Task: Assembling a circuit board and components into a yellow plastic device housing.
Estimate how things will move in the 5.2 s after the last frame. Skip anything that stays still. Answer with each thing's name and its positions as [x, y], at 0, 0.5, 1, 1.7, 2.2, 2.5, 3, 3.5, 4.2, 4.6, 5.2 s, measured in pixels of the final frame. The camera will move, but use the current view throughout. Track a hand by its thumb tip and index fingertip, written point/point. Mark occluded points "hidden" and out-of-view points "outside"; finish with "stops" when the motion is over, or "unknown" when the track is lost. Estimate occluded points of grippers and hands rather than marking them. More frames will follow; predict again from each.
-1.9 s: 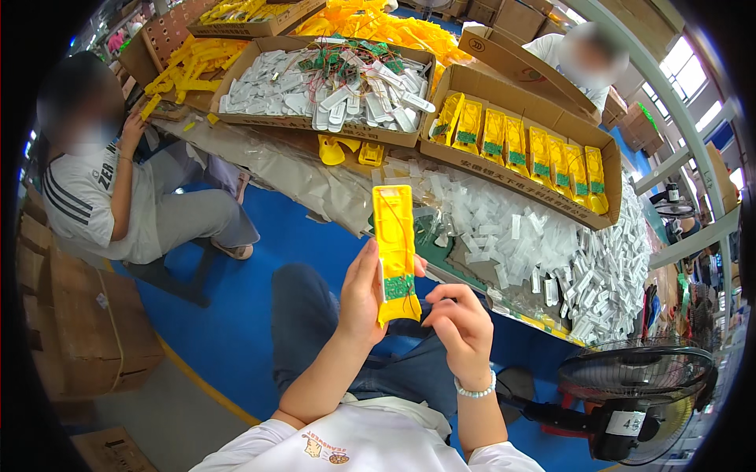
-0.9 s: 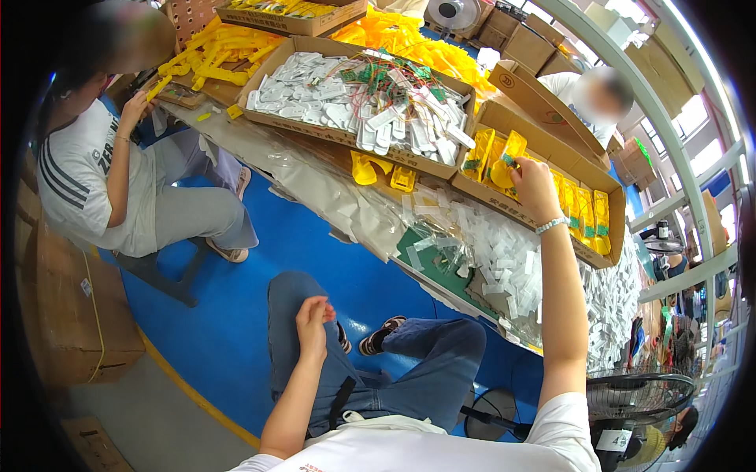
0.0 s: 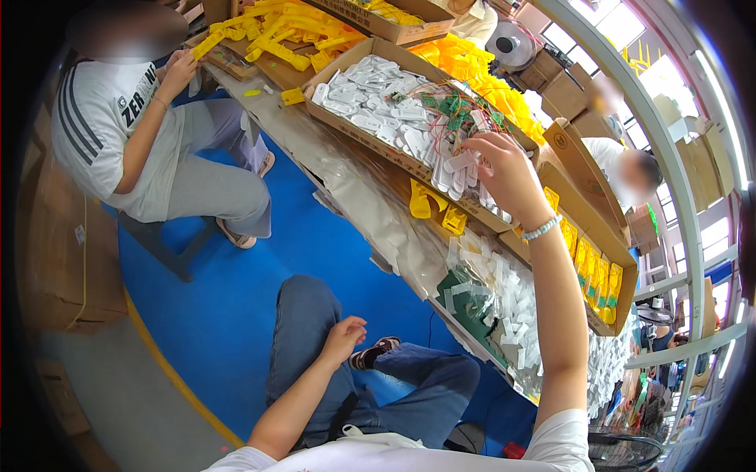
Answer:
yellow plastic housing shell: hidden hidden hidden [528, 64] [277, 283] [277, 308] [317, 280] [417, 330] [450, 347] [460, 353] [445, 332]
white oval plastic side panel: hidden hidden hidden hidden hidden hidden [389, 258] [441, 364] [463, 375] [460, 377] [443, 359]
left hand: [361, 329]/[366, 324] [369, 331]/[373, 327] [376, 330]/[380, 326] [378, 305]/[390, 289] [282, 279]/[298, 276] [269, 301]/[296, 300] [295, 274]/[340, 281] [392, 319]/[428, 327] [438, 336]/[457, 342] [451, 341]/[463, 350] [434, 330]/[446, 334]
right hand: [488, 160]/[475, 145] [539, 125]/[535, 118] [512, 115]/[509, 113] [543, 109]/[556, 105] [359, 219]/[353, 206] [378, 125]/[377, 116] [403, 263]/[386, 233] [448, 370]/[454, 359] [467, 382]/[465, 370] [465, 381]/[460, 374] [449, 366]/[448, 368]

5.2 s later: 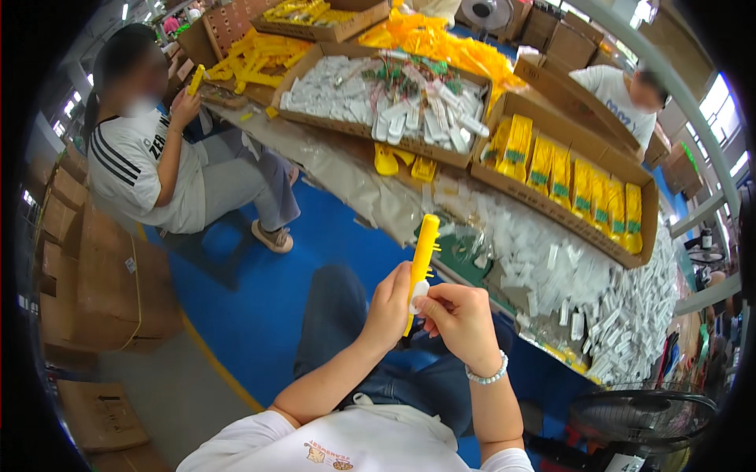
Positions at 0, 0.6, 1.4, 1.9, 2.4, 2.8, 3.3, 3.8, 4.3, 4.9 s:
yellow plastic housing shell: [421, 269] [362, 269] [360, 294] [365, 294] [365, 294] [366, 291] [337, 246] [430, 228] [443, 254] [459, 271]
green circuit board with wires: hidden hidden [456, 74] [468, 17] [471, 21] [486, 30] [517, 144] [479, 290] [490, 315] [484, 321]
left hand: [404, 266]/[426, 273] [355, 276]/[371, 262] [352, 295]/[364, 291] [357, 296]/[370, 295] [358, 296]/[371, 293] [359, 297]/[372, 290] [360, 278]/[353, 240] [460, 288]/[445, 244] [475, 311]/[461, 256] [431, 258]/[470, 262]
right hand: [420, 300]/[423, 304] [468, 126]/[463, 127] [461, 81]/[459, 72] [463, 32]/[468, 27] [479, 26]/[469, 19] [490, 35]/[490, 24] [540, 164]/[533, 136] [499, 293]/[499, 277] [503, 319]/[503, 309] [507, 323]/[506, 315]

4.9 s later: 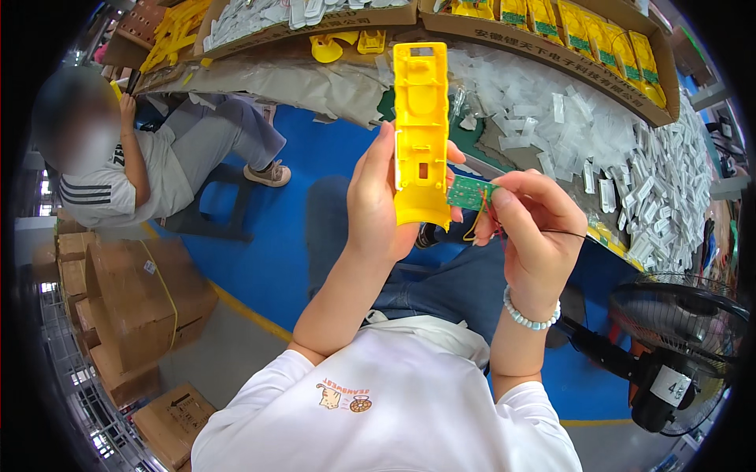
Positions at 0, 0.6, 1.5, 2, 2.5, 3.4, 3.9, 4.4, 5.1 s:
yellow plastic housing shell: [422, 135] [432, 135] [422, 142] [430, 150] [430, 150] [418, 150] [415, 153] [424, 157] [425, 158]
white oval plastic side panel: [389, 174] [403, 172] [400, 172] [402, 180] [404, 181] [401, 186] [394, 192] [398, 202] [401, 207]
green circuit board with wires: [470, 194] [428, 188] [422, 186] [421, 194] [421, 193] [417, 193] [419, 201] [424, 213] [426, 218]
left hand: [378, 128]/[435, 121] [384, 136]/[433, 128] [384, 137]/[426, 130] [389, 145]/[433, 143] [389, 146]/[434, 142] [382, 153]/[422, 144] [369, 158]/[415, 148] [371, 165]/[419, 154] [378, 176]/[421, 154]
right hand: [503, 192]/[499, 181] [457, 184]/[454, 183] [437, 207]/[439, 168] [438, 217]/[440, 185] [439, 215]/[439, 184] [438, 209]/[429, 178] [424, 236]/[448, 172] [509, 219]/[507, 197] [458, 211]/[457, 212]

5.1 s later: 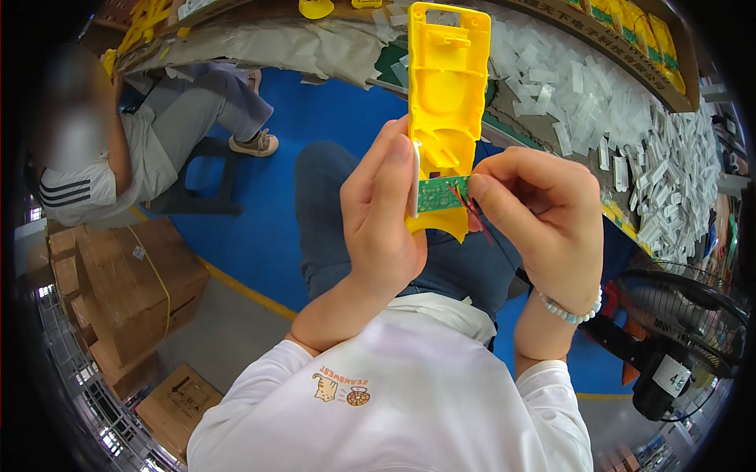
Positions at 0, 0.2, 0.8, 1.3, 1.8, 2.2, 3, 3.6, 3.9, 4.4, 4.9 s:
yellow plastic housing shell: [445, 120] [443, 119] [449, 119] [450, 122] [444, 128] [465, 166] [467, 174] [458, 163] [429, 151] [463, 138] [488, 170]
white oval plastic side panel: [415, 179] [412, 180] [424, 179] [412, 163] [420, 165] [440, 201] [422, 208] [407, 224] [395, 184] [403, 172] [406, 195]
green circuit board with wires: [444, 194] [441, 193] [441, 194] [440, 180] [435, 180] [440, 219] [439, 226] [433, 224] [413, 200] [430, 182] [443, 211]
left hand: [387, 141]/[438, 115] [381, 140]/[430, 115] [399, 151]/[428, 122] [394, 126]/[451, 114] [413, 138]/[439, 119] [434, 181]/[455, 158] [412, 171]/[467, 178] [396, 186]/[438, 175] [383, 152]/[436, 155] [413, 185]/[409, 141] [419, 201]/[414, 156]
right hand: [482, 186]/[479, 186] [479, 185]/[478, 188] [473, 188]/[470, 188] [499, 180]/[485, 175] [522, 162]/[528, 146] [527, 131]/[538, 118] [471, 118]/[469, 105] [462, 163]/[461, 118] [444, 133]/[437, 110] [458, 147]/[477, 114] [470, 186]/[495, 136]

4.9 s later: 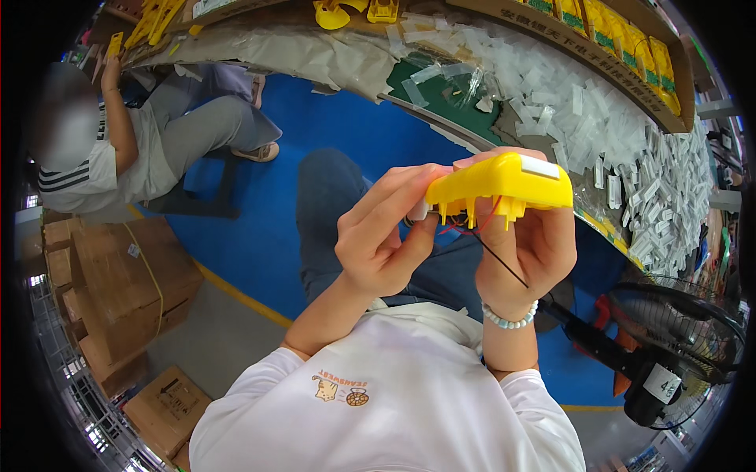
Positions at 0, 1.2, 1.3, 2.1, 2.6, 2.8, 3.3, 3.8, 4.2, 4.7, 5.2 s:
yellow plastic housing shell: [496, 189] [478, 167] [490, 168] [509, 188] [515, 197] [518, 165] [506, 147] [505, 152] [515, 159] [524, 167] [524, 203]
white oval plastic side panel: [418, 209] hidden hidden hidden hidden hidden [455, 188] hidden hidden hidden hidden
green circuit board with wires: [451, 225] hidden hidden hidden hidden [481, 216] [475, 199] [479, 210] [486, 217] [493, 223] hidden
left hand: [429, 215]/[429, 173] [417, 209]/[414, 167] [422, 210]/[420, 168] [428, 211]/[436, 171] [426, 209]/[441, 166] [441, 204]/[451, 167] [445, 200]/[451, 157] [445, 207]/[453, 162] [448, 212]/[459, 168] [447, 211]/[461, 168] [427, 204]/[446, 164]
right hand: [479, 203]/[504, 158] [468, 211]/[485, 178] [472, 210]/[489, 177] [490, 212]/[498, 181] [489, 221]/[500, 197] [491, 213]/[505, 183] [462, 207]/[495, 144] [464, 211]/[491, 156] [471, 217]/[494, 166] [472, 219]/[499, 173] [497, 221]/[509, 178]

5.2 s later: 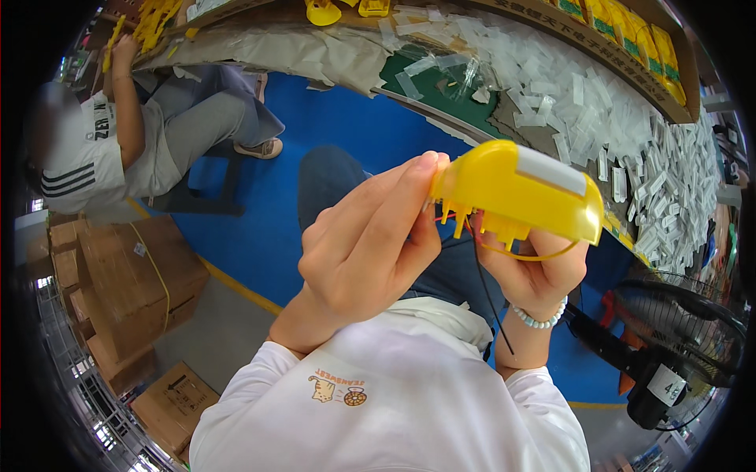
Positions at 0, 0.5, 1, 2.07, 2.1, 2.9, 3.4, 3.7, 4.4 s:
yellow plastic housing shell: [515, 195] [507, 179] [524, 220] [474, 127] [472, 129] [475, 186] [509, 234] [516, 256] [504, 290]
white oval plastic side panel: hidden hidden hidden [444, 141] [443, 142] [448, 165] [481, 258] [490, 289] [482, 334]
green circuit board with wires: hidden hidden hidden [452, 167] [451, 170] [438, 203] hidden hidden hidden
left hand: [414, 198]/[428, 155] [408, 210]/[423, 161] [413, 201]/[437, 154] [426, 186]/[424, 143] [422, 185]/[419, 145] [433, 227]/[411, 162] [443, 261]/[423, 266] [441, 292]/[432, 297] [436, 323]/[408, 340]
right hand: [489, 214]/[497, 169] [491, 217]/[500, 183] [475, 211]/[500, 172] [480, 172]/[473, 129] [478, 174]/[472, 128] [458, 228]/[518, 130] [507, 277]/[565, 168] [506, 302]/[582, 197] [537, 337]/[600, 229]

